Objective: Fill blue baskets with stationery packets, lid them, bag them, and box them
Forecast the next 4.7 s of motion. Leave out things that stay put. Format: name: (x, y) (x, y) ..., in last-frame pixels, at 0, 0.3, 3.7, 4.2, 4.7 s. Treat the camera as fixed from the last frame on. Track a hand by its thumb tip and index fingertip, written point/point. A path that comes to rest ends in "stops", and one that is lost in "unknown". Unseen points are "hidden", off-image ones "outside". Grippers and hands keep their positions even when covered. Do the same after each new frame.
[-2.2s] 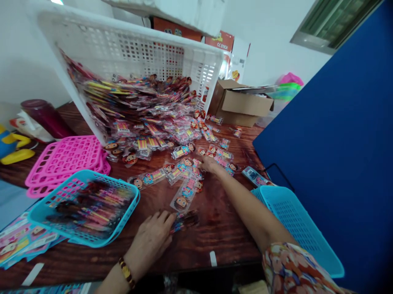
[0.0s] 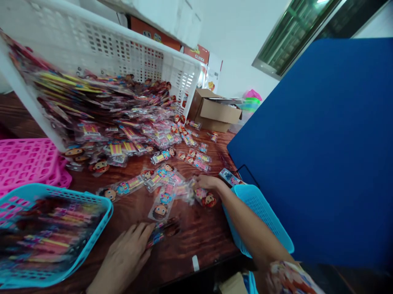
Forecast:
right hand: (194, 176)/(196, 173) (204, 159)/(206, 159) (198, 166)/(197, 167) (183, 155)/(184, 154) unknown

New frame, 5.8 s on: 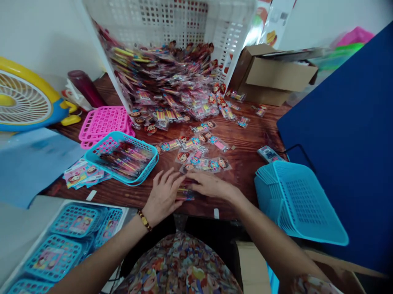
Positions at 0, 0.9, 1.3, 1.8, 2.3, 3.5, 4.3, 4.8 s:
stack of cartoon stationery packets: (185, 192) (187, 199) (188, 199) (187, 199) (188, 198) (187, 201) stops
pink and blue doll packet: (217, 143) (217, 143) (217, 143) (217, 143) (217, 143) (217, 143) (205, 159) (198, 175)
packet with red-haired doll: (187, 157) (187, 157) (187, 157) (187, 157) (202, 171) hidden hidden hidden
small bunch of doll packets: hidden hidden hidden hidden hidden (214, 161) (222, 168) (198, 179)
left hand: (180, 197)/(184, 177) (180, 202)/(190, 176) (177, 203)/(186, 189) (177, 206)/(186, 189) (177, 204)/(186, 189) (174, 204)/(187, 189) (170, 207)/(186, 191) (175, 207)/(187, 191)
right hand: (190, 187)/(183, 182) (189, 204)/(184, 189) (203, 156)/(209, 159) (213, 155)/(215, 150) (210, 169)/(200, 168) (222, 155)/(210, 154) (229, 166)/(224, 165) (196, 173)/(193, 174)

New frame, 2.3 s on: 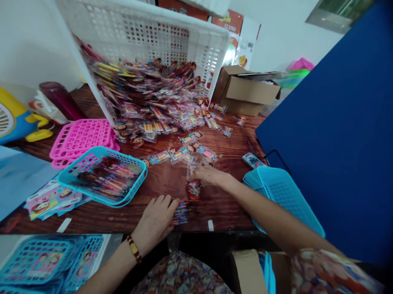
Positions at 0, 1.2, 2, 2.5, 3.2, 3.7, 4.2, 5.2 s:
pink and blue doll packet: (206, 153) (206, 153) (195, 168) (189, 186) hidden hidden hidden hidden
small bunch of doll packets: hidden (204, 170) (213, 177) (190, 191) (182, 160) (189, 161) (183, 162) (170, 165)
left hand: (170, 221)/(178, 203) (167, 221)/(179, 203) (162, 224)/(178, 204) (168, 224)/(180, 204) (170, 222)/(181, 202) (170, 222)/(181, 202) (172, 221)/(182, 201) (175, 223)/(181, 202)
right hand: (201, 179)/(191, 179) (211, 164)/(200, 164) (219, 175)/(214, 173) (188, 184)/(185, 186) (189, 159)/(186, 157) (197, 162)/(189, 154) unknown

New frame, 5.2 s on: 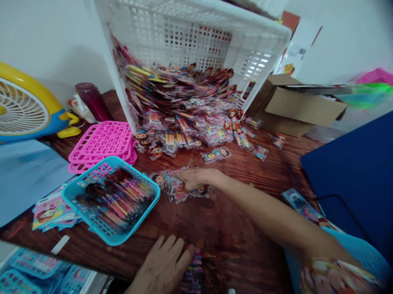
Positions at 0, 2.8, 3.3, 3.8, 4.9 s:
stack of cartoon stationery packets: (194, 270) hidden hidden (191, 262) (192, 280)
small bunch of doll packets: (187, 190) (268, 151) (253, 156) (243, 179) hidden
right hand: (188, 191)/(173, 177) (264, 146)/(266, 144) (246, 154)/(247, 153) (258, 188)/(249, 185) unknown

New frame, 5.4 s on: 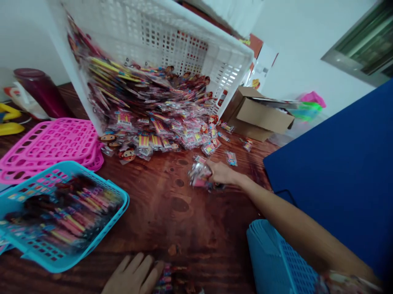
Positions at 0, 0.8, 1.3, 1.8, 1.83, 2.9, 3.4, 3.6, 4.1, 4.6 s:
stack of cartoon stationery packets: (165, 281) (171, 267) (166, 259) (156, 259) (156, 259) (153, 257) (76, 217) (61, 215) (51, 222) (58, 220)
blue plastic basket with packets: (61, 214) (61, 214) (61, 214) (61, 214) (61, 214) (61, 214) (61, 222) (64, 221) (50, 233) (50, 233)
small bunch of doll packets: (203, 174) (167, 214) (165, 239) hidden hidden hidden hidden hidden hidden hidden
right hand: (208, 183)/(205, 174) (183, 220)/(179, 202) (169, 280)/(168, 225) (171, 284)/(163, 224) (172, 283)/(163, 223) (166, 274)/(162, 224) (59, 255)/(100, 190) (28, 239)/(83, 183) (5, 231)/(71, 182) (83, 191)/(88, 190)

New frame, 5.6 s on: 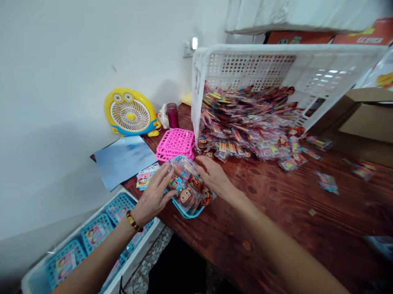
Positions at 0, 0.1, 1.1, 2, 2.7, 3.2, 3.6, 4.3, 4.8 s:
stack of cartoon stationery packets: (186, 185) (184, 185) (187, 184) (186, 185) (187, 186) (190, 184) (192, 184) (190, 177) (190, 177)
blue plastic basket with packets: (185, 187) (185, 187) (185, 187) (185, 187) (185, 187) (186, 185) (187, 184) (189, 178) (189, 178)
brown-haired doll packet with yellow stripes: hidden hidden hidden hidden hidden hidden hidden (279, 225) (245, 229)
red-haired doll packet with pink body: hidden hidden hidden hidden hidden hidden hidden (273, 200) (290, 196)
left hand: (176, 190)/(175, 169) (178, 192)/(178, 170) (182, 189)/(181, 169) (187, 187)/(187, 172) (187, 191)/(191, 167) (193, 188)/(195, 170) (196, 186)/(196, 168) (227, 214)/(245, 203) (253, 247)/(257, 235)
right hand: (193, 167)/(190, 161) (189, 172)/(187, 169) (190, 170)/(192, 161) (191, 184)/(186, 173) (194, 192)/(187, 178) (224, 159)/(228, 145) (241, 160)/(232, 152) (294, 222)/(281, 205) (289, 204)/(288, 201)

